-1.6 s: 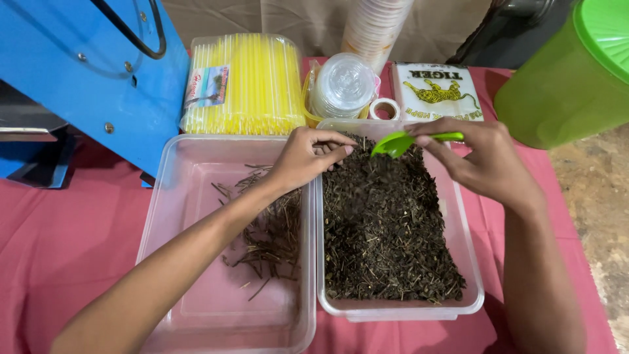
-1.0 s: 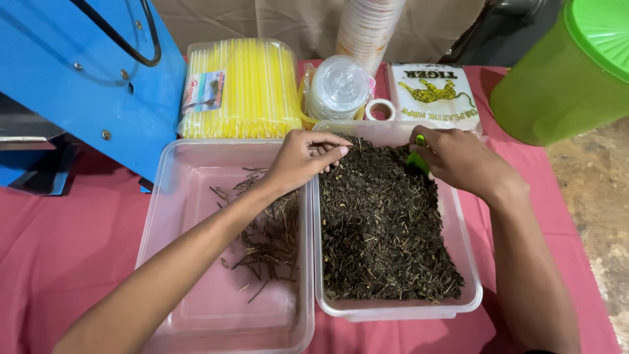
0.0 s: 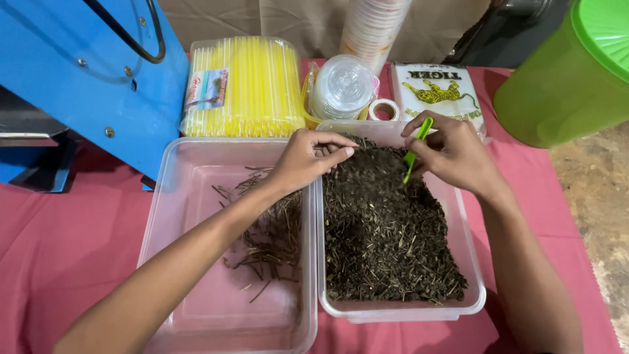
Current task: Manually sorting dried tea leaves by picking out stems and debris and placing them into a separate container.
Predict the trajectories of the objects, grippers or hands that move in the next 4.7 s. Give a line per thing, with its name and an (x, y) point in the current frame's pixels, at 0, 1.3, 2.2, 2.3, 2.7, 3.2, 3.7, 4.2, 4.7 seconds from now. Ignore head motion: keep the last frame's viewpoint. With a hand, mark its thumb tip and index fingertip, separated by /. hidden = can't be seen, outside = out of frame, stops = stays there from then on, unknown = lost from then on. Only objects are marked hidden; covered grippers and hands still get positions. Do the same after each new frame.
green plastic scoop: (413, 153) (409, 198) (396, 137) (398, 135) (428, 176) (427, 150) stops
left hand: (349, 153)/(354, 146) (350, 154)/(356, 147) (350, 151)/(355, 144) (349, 152)/(354, 144) (352, 154)/(357, 147) (343, 138)/(350, 139) (343, 140)/(351, 144) (340, 136)/(345, 140) (345, 147)/(352, 149)
right hand: (407, 147)/(400, 138) (395, 184)/(392, 160) (399, 131)/(402, 118) (408, 131)/(405, 117) (427, 151)/(432, 128) (353, 223)/(343, 155) (380, 204)/(363, 175) (355, 223)/(330, 204) (386, 192)/(385, 175)

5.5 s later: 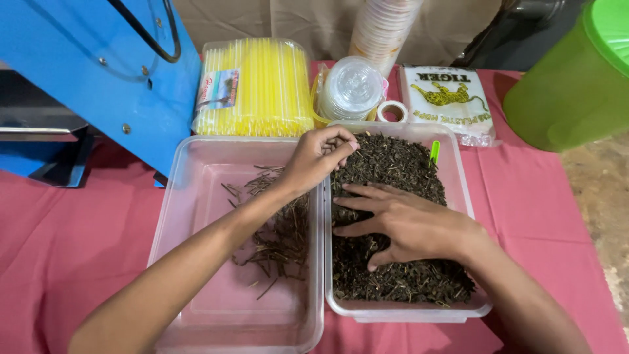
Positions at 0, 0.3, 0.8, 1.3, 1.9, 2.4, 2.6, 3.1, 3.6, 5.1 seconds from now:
left hand: (355, 149)/(358, 149) (351, 142)/(358, 144) (345, 136)/(352, 138) (349, 136)/(355, 140) (342, 129)/(350, 136) (345, 133)/(352, 141) (350, 139)/(355, 142) (353, 154)/(359, 146) (358, 152)/(364, 144) (355, 156)/(362, 151)
right hand: (370, 272)/(336, 235) (378, 206)/(367, 205) (352, 159)/(346, 147) (359, 187)/(356, 190) (354, 153)/(349, 145) (361, 161)/(356, 157) (370, 155)/(364, 147) (371, 153)/(358, 142) (371, 158)/(367, 152) (367, 152)/(364, 146)

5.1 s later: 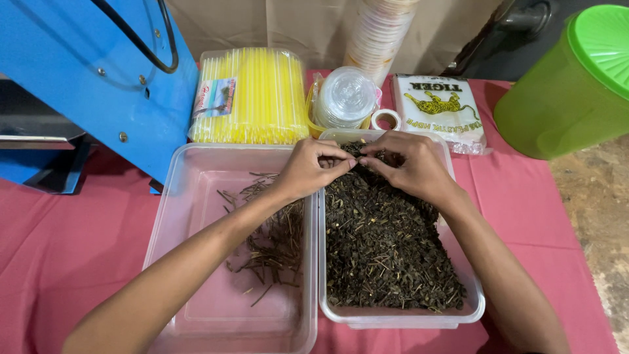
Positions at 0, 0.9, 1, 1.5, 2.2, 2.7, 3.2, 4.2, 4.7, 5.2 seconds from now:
left hand: (350, 163)/(357, 158) (350, 163)/(357, 159) (349, 164)/(356, 160) (349, 164)/(353, 159) (343, 151)/(345, 142) (342, 150)/(345, 141) (342, 155)/(347, 147) (344, 159)/(350, 151) stops
right hand: (361, 159)/(358, 153) (360, 158)/(357, 151) (361, 162)/(356, 159) (363, 162)/(357, 155) (355, 163)/(353, 159) (324, 178)/(332, 169) (358, 179)/(350, 170) (368, 179)/(361, 170) (363, 176)/(356, 168) (364, 162)/(356, 156)

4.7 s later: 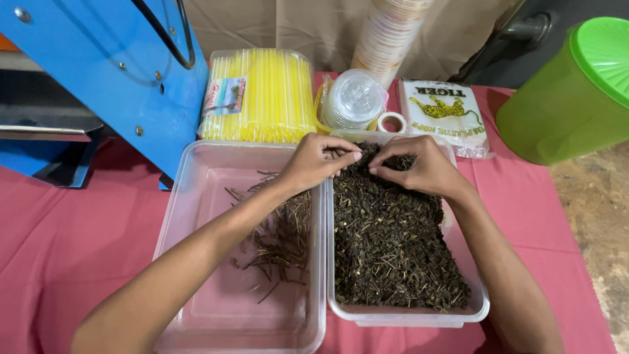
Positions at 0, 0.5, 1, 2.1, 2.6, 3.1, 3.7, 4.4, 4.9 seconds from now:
left hand: (355, 159)/(360, 152) (355, 158)/(361, 151) (358, 161)/(363, 156) (360, 168)/(362, 163) (358, 168)/(362, 164) (360, 162)/(365, 158) (359, 162)/(364, 158) (362, 171)/(363, 165) (367, 166)/(366, 157)
right hand: (373, 175)/(366, 167) (375, 162)/(367, 155) (370, 161)/(368, 155) (368, 166)/(364, 162) (386, 182)/(379, 175) (381, 170)/(376, 163) (376, 168)/(366, 151) (371, 177)/(359, 156) (368, 180)/(365, 117)

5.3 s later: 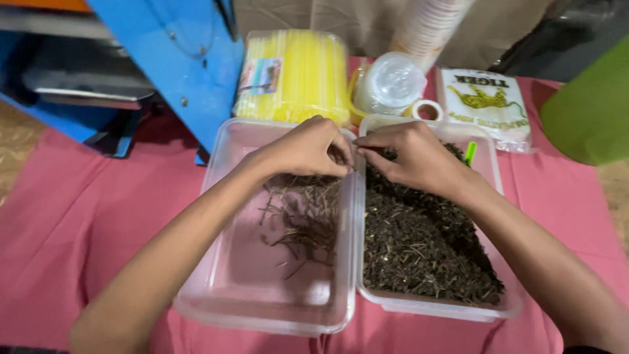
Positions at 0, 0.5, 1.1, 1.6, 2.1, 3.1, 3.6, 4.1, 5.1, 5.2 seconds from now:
left hand: (346, 171)/(353, 167) (300, 188)/(304, 165) (286, 199)/(293, 166) (265, 186)/(287, 176) (283, 168)/(297, 167) (279, 178)/(281, 172) (291, 229)/(275, 207) (295, 188)/(293, 172) (304, 190)/(304, 187) (313, 179)/(316, 178)
right hand: (360, 153)/(351, 150) (324, 169)/(315, 165) (311, 197)/(308, 183) (303, 250)/(274, 181) (302, 201)/(290, 189) (302, 204)/(299, 174) (306, 203)/(315, 191) (311, 191)/(305, 170) (316, 225)/(312, 214) (322, 220)/(317, 207)

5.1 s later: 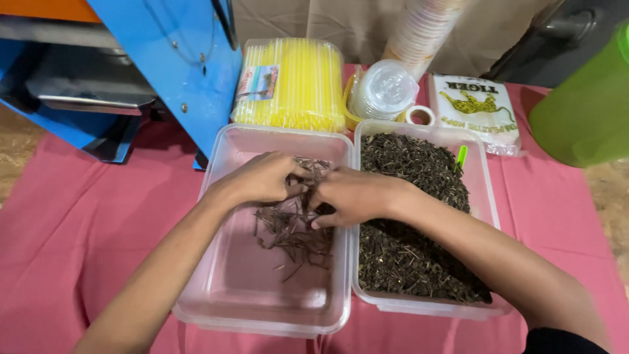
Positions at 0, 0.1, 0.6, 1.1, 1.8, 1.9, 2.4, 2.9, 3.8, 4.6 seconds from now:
green plastic scoop: (461, 158) (461, 158) hidden hidden (462, 152) (463, 145) (470, 141) (462, 138) (442, 140) (453, 154)
left hand: (305, 193)/(304, 190) (313, 183)/(316, 181) (368, 166)/(369, 161) (397, 158)/(396, 161) (393, 174)/(377, 165) (385, 176)/(371, 167) (403, 164)/(395, 161) (403, 155)/(399, 159) (401, 151)/(408, 141) (397, 151)/(403, 145)
right hand: (316, 227)/(313, 216) (322, 221)/(317, 209) (425, 160)/(428, 149) (450, 157)/(445, 147) (451, 133)/(456, 133) (457, 122)/(458, 117) (468, 123)/(472, 118) (450, 137)/(455, 132) (435, 134)/(441, 132) (458, 153)/(446, 137)

